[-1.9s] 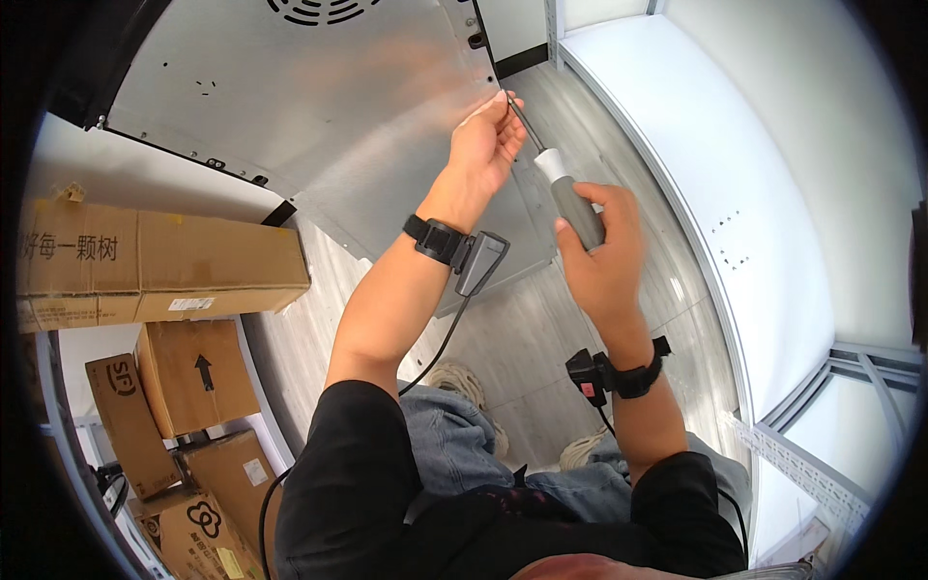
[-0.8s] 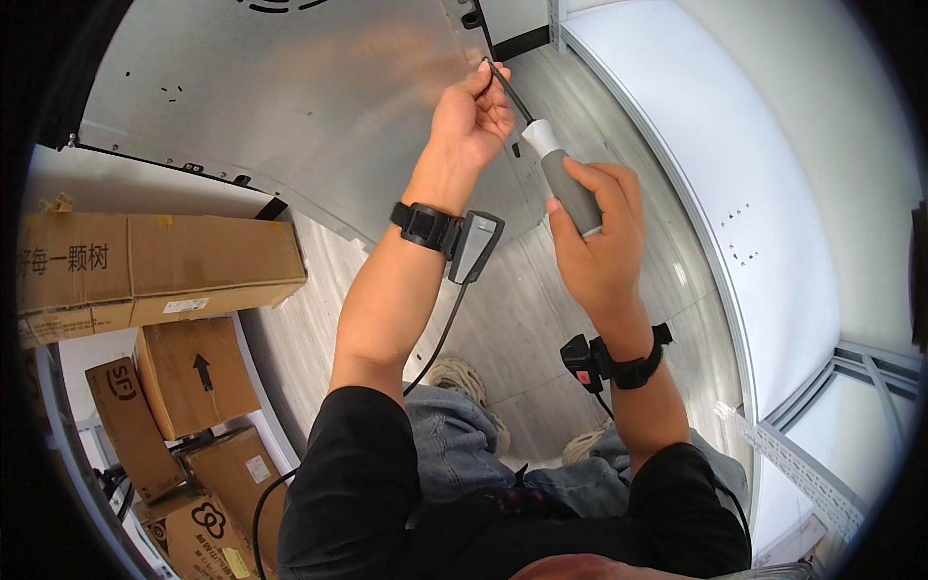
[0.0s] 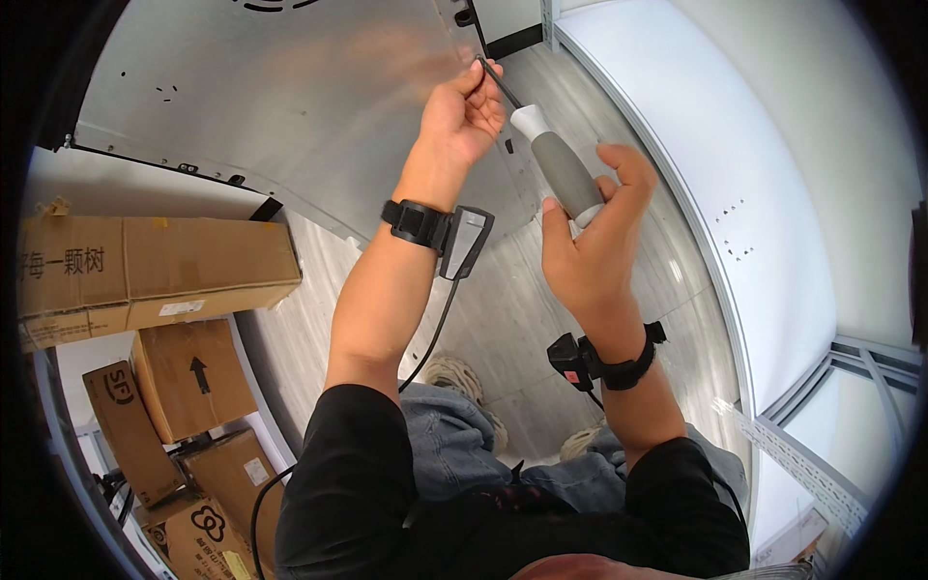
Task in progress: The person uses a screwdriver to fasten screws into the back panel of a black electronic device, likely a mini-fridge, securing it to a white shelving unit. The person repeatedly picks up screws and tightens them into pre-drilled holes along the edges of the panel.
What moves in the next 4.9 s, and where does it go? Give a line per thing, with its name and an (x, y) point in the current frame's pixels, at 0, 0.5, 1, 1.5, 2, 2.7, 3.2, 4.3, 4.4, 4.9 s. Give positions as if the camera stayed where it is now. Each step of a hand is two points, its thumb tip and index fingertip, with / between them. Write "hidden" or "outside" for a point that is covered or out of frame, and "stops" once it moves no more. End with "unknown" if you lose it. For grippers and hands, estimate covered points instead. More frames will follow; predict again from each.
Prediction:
gray and white screwdriver: (541, 136) (540, 135) (544, 128) (538, 129) (547, 129) (541, 132) (553, 147) (722, 239) (732, 264) (734, 274)
left hand: (473, 65)/(486, 64) (476, 61)/(487, 66) (476, 66)/(496, 73) (480, 64)/(499, 75) (478, 62)/(498, 71) (476, 63)/(494, 71) (479, 64)/(497, 70) (719, 174)/(716, 172) (725, 192)/(725, 183) (723, 191)/(722, 188)
right hand: (555, 185)/(598, 151) (544, 189)/(598, 145) (549, 177)/(592, 141) (545, 189)/(598, 136) (557, 178)/(611, 131) (558, 175)/(585, 150) (579, 190)/(592, 166) (707, 266)/(716, 265) (715, 281)/(720, 282) (717, 291)/(721, 293)

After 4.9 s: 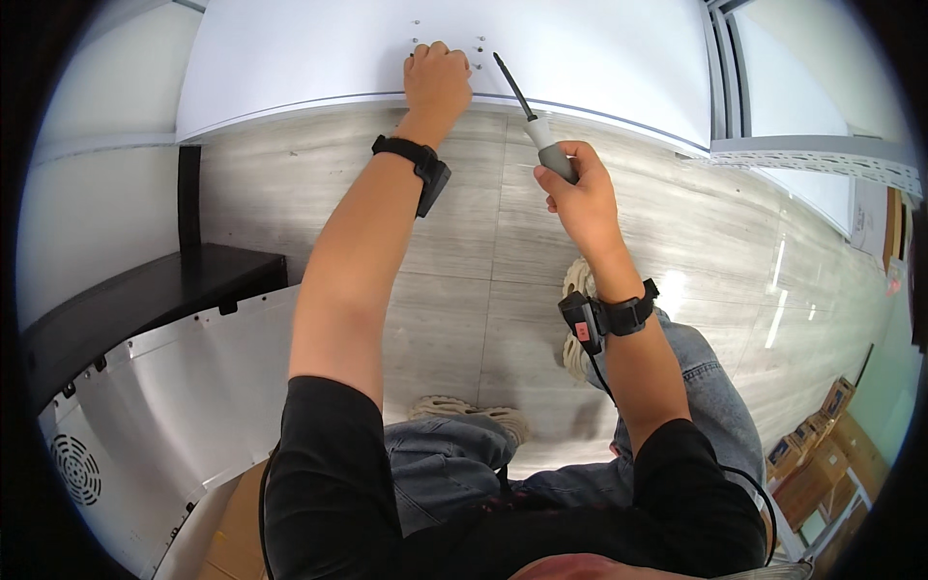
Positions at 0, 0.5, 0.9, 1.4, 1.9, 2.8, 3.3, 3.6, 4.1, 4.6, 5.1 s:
gray and white screwdriver: (539, 132) (470, 139) (342, 239) (338, 258) (332, 268) (373, 306) (341, 306) (343, 304) (344, 300) stops
small metal screw: hidden (390, 76) (270, 214) (264, 244) (270, 250) (329, 294) (308, 289) stops
left hand: (465, 69)/(461, 68) (387, 81)/(395, 82) (262, 211)/(273, 209) (255, 245)/(265, 242) (263, 251)/(274, 246) (326, 291)/(333, 291) (305, 290)/(311, 288) stops
right hand: (538, 169)/(550, 159) (482, 180)/(490, 156) (376, 259)/(362, 235) (371, 273)/(353, 251) (375, 279)/(345, 262) (397, 315)/(394, 295) (363, 319)/(363, 303) (361, 317)/(362, 302) (361, 313)/(364, 300) (362, 310)/(363, 296) (364, 296)/(373, 292)

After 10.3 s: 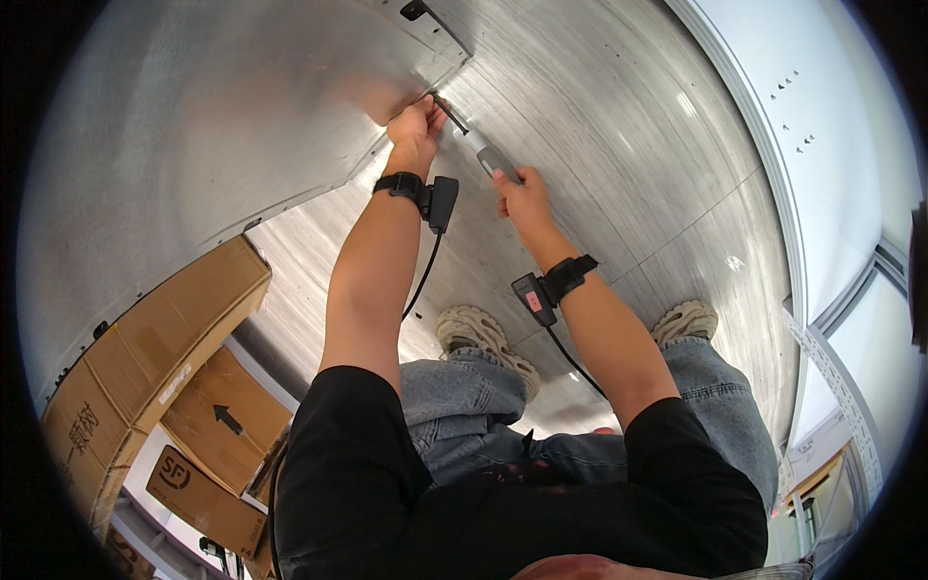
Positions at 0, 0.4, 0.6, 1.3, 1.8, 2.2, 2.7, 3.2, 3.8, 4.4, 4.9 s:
gray and white screwdriver: (476, 142) (473, 141) (480, 146) (517, 154) (740, 169) (792, 239) (795, 225) (654, 125) (537, 119) (503, 95) (496, 84)
small metal screw: hidden hidden hidden hidden (819, 143) (818, 139) (818, 134) outside (428, 25) outside outside
left hand: (430, 96)/(429, 95) (427, 98)/(429, 97) (428, 97)/(431, 96) (472, 89)/(480, 86) (753, 72)/(744, 72) (796, 117)/(787, 98) (813, 114)/(808, 115) outside (422, 21)/(442, 25) outside outside
right hand: (499, 167)/(502, 178) (499, 164)/(492, 183) (504, 171)/(497, 187) (545, 179)/(533, 176) (732, 203)/(737, 196) (782, 256)/(780, 253) (785, 247)/(783, 241) (671, 174)/(673, 159) (569, 173)/(592, 146) (519, 160)/(547, 121) (523, 149)/(548, 106)

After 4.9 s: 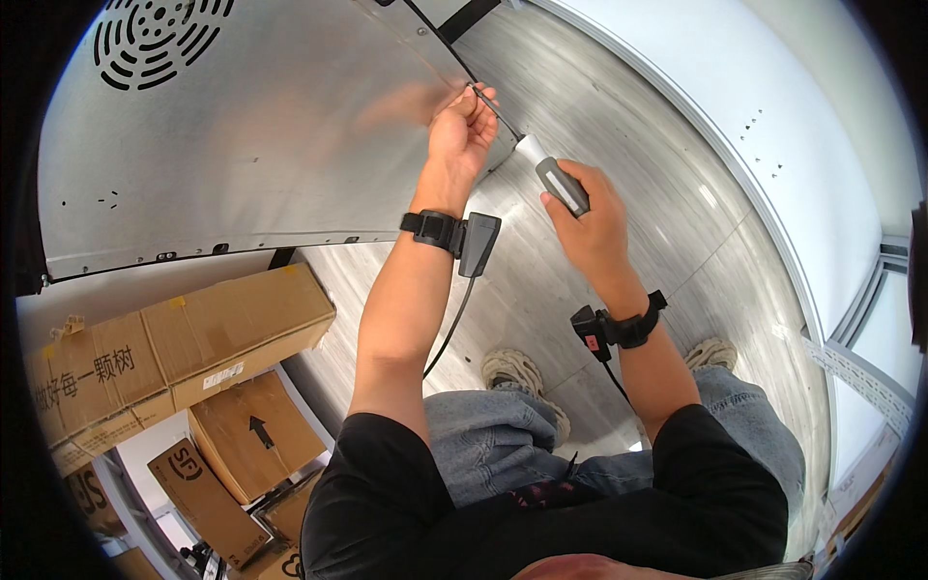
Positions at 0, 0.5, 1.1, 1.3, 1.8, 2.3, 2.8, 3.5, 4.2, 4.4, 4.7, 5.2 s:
gray and white screwdriver: (532, 152) (534, 146) (530, 146) (533, 146) (533, 145) (533, 147) (555, 162) (677, 181) (789, 255) (784, 247) (716, 208) (600, 192)
small metal screw: (775, 163) (775, 163) (775, 163) (775, 163) (775, 163) (775, 163) (775, 163) (775, 163) (773, 160) (773, 159) (693, 116) (532, 119)
left hand: (469, 90)/(482, 87) (468, 90)/(480, 87) (468, 90)/(481, 86) (468, 90)/(480, 86) (464, 90)/(478, 85) (461, 90)/(476, 84) (465, 92)/(477, 87) (640, 110)/(648, 114) (766, 164)/(761, 156) (774, 157)/(768, 155) (688, 112)/(694, 119) (526, 119)/(536, 120)
right hand: (551, 194)/(564, 164) (554, 182)/(574, 152) (555, 190)/(580, 165) (567, 184)/(601, 157) (565, 179)/(584, 165) (564, 186)/(569, 187) (593, 197)/(592, 197) (689, 223)/(695, 219) (783, 274)/(778, 270) (777, 267)/(776, 264) (715, 240)/(724, 226) (617, 225)/(619, 208)

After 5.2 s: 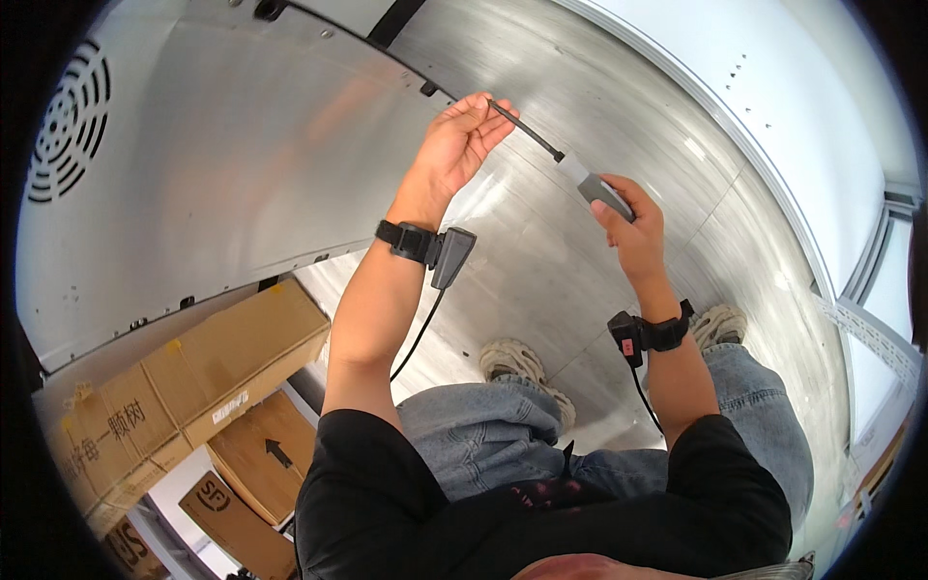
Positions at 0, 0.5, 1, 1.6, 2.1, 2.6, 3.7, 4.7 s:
gray and white screwdriver: (574, 168) (551, 187) (522, 172) (508, 158) (510, 151) (510, 152) (511, 146) (519, 159)
small metal screw: (487, 99) (469, 150) (462, 113) (450, 104) (452, 104) stops
left hand: (481, 99)/(492, 100) (467, 147)/(478, 146) (458, 115)/(471, 117) (447, 106)/(458, 105) stops
right hand: (597, 203)/(598, 182) (577, 212)/(580, 195) (538, 208)/(551, 188) (525, 192)/(537, 175) (532, 183)/(548, 157) (540, 175)/(557, 163) (555, 156)/(561, 158) (563, 172)/(557, 197)

